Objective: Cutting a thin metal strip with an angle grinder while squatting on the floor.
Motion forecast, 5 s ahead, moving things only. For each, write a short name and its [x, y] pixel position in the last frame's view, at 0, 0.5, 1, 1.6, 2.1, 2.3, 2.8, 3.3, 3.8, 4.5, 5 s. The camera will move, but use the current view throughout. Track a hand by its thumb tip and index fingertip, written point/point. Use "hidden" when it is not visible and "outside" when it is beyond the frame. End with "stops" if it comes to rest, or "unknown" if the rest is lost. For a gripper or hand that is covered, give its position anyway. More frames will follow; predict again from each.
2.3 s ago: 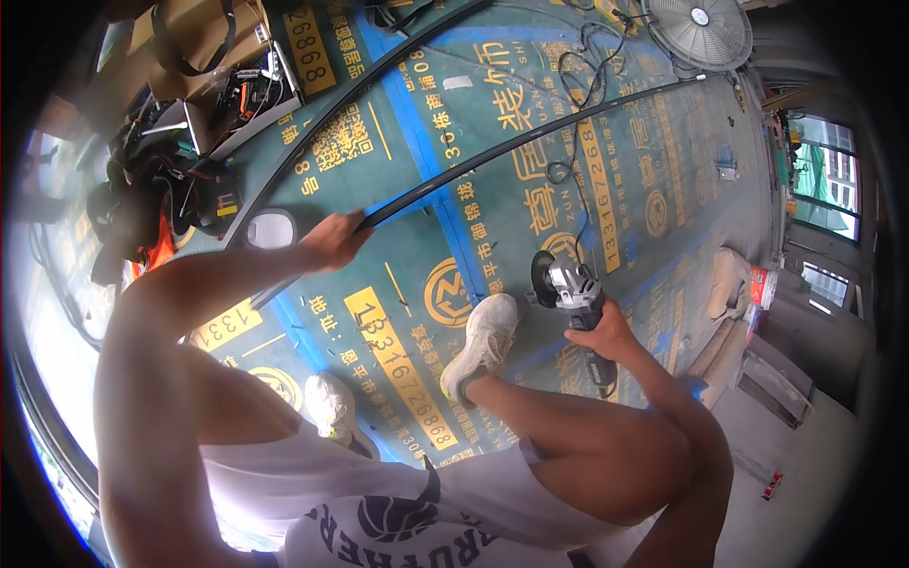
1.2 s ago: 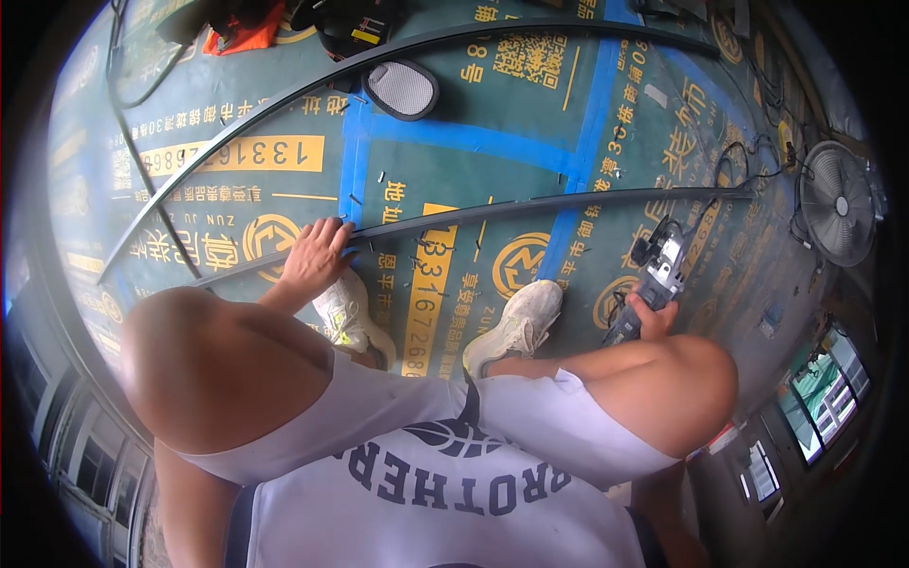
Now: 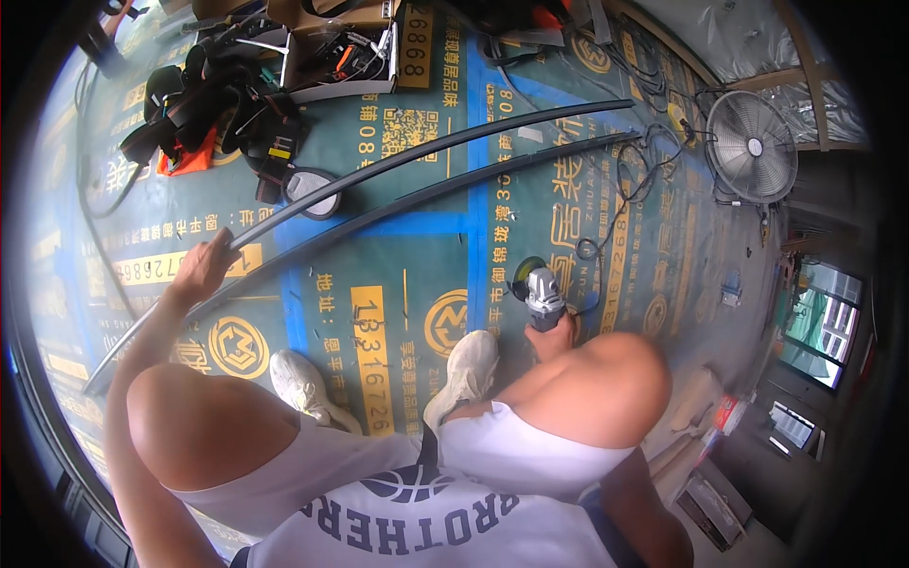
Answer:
angle grinder: [544, 301] [531, 279] [524, 309] [524, 309] [524, 309] [524, 309] [537, 285] [527, 313] [540, 309] [482, 286] [475, 280]
long dark metal strip: [305, 203] [345, 296] [314, 338] [262, 322] [439, 246] [435, 242] [260, 326] [245, 336] [237, 339] [264, 323] [267, 321]
left hand: [227, 259]/[218, 252] [193, 395]/[188, 389] [187, 461]/[182, 453] [230, 433]/[223, 418] [437, 264]/[424, 257] [432, 254]/[418, 252] [406, 264]/[396, 257] stops
right hand: [521, 323]/[543, 302] [508, 288]/[536, 275] [535, 220]/[521, 223] [503, 208]/[488, 212] [500, 250]/[501, 241] [530, 289]/[559, 269] [525, 294]/[533, 284] [542, 317]/[517, 325] [551, 310]/[524, 322] [485, 309]/[498, 280] [479, 303]/[494, 273]

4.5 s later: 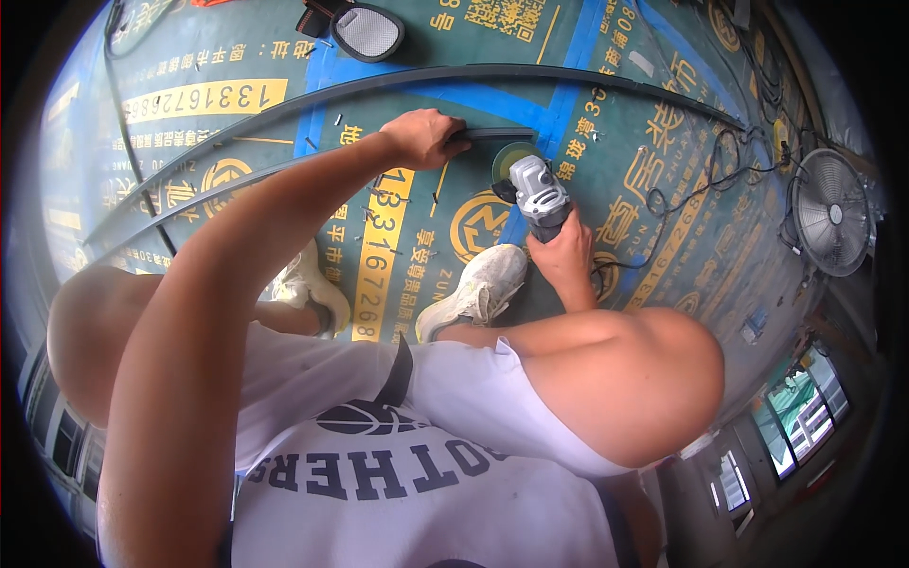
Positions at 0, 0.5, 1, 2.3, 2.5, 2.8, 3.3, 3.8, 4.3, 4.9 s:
angle grinder: [543, 203] [536, 194] [534, 194] [533, 193] [532, 194] [551, 222] [556, 221] [557, 216] [559, 217] [545, 209]
right hand: [534, 230]/[560, 205] [529, 221]/[557, 195] [527, 221]/[559, 189] [531, 217]/[556, 192] [531, 219]/[557, 192] [537, 245]/[540, 226] [546, 236]/[540, 221] [548, 232]/[542, 214] [546, 235]/[540, 215] [532, 229]/[528, 206]

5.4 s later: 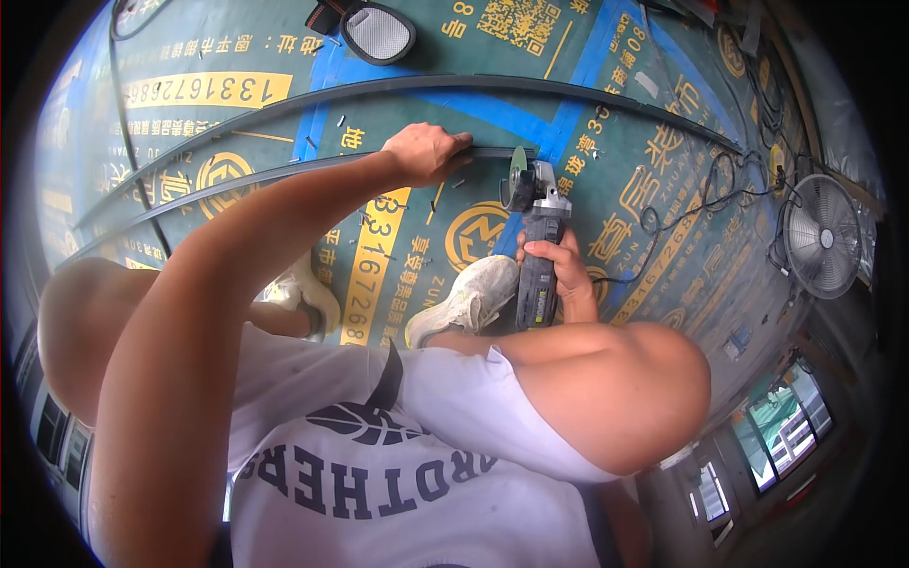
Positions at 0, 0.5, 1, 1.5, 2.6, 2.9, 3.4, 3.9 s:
angle grinder: [541, 230] [565, 244] [572, 255] [585, 266] [545, 216] stops
long dark metal strip: [287, 169] [450, 150] [425, 152] [442, 156] [410, 149] stops
left hand: [467, 159]/[457, 149] [429, 157]/[427, 140] [386, 159]/[390, 147] [429, 159]/[431, 143] [463, 158]/[451, 149] stops
right hand: [532, 246]/[528, 220] [554, 267]/[544, 236] [557, 284]/[554, 248] [560, 287]/[567, 264] [531, 244]/[560, 226] stops

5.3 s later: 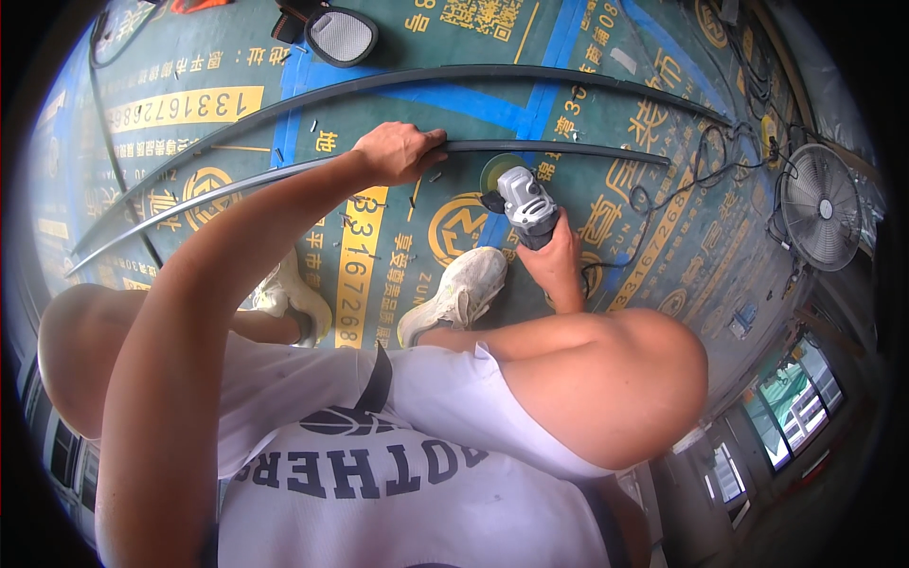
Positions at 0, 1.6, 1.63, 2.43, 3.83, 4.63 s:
angle grinder: [530, 210] [538, 224] [538, 225] [536, 227] [561, 244] [567, 253]
long dark metal strip: [386, 151] [385, 156] [385, 156] [386, 155] [392, 154] [458, 164]
left hand: [441, 154]/[429, 147] [442, 159]/[432, 148] [442, 159]/[432, 148] [444, 157]/[434, 146] [364, 167]/[365, 148] [440, 171]/[437, 156]
right hand: [521, 237]/[542, 212] [527, 243]/[521, 221] [527, 242]/[521, 220] [524, 247]/[519, 226] [548, 267]/[541, 233] [542, 268]/[553, 250]

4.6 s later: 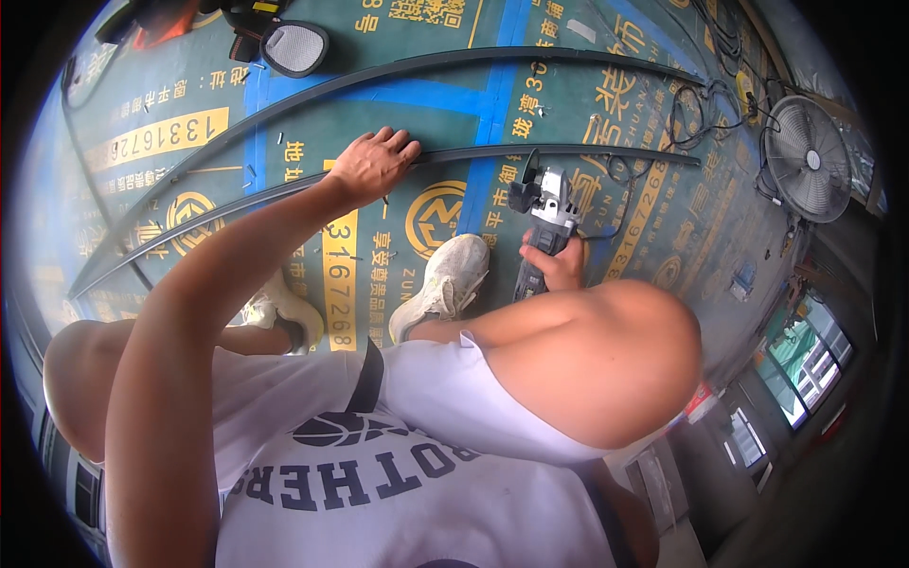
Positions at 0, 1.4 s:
angle grinder: [547, 231] [482, 204]
right hand: [522, 250]/[532, 230] [471, 234]/[502, 205]

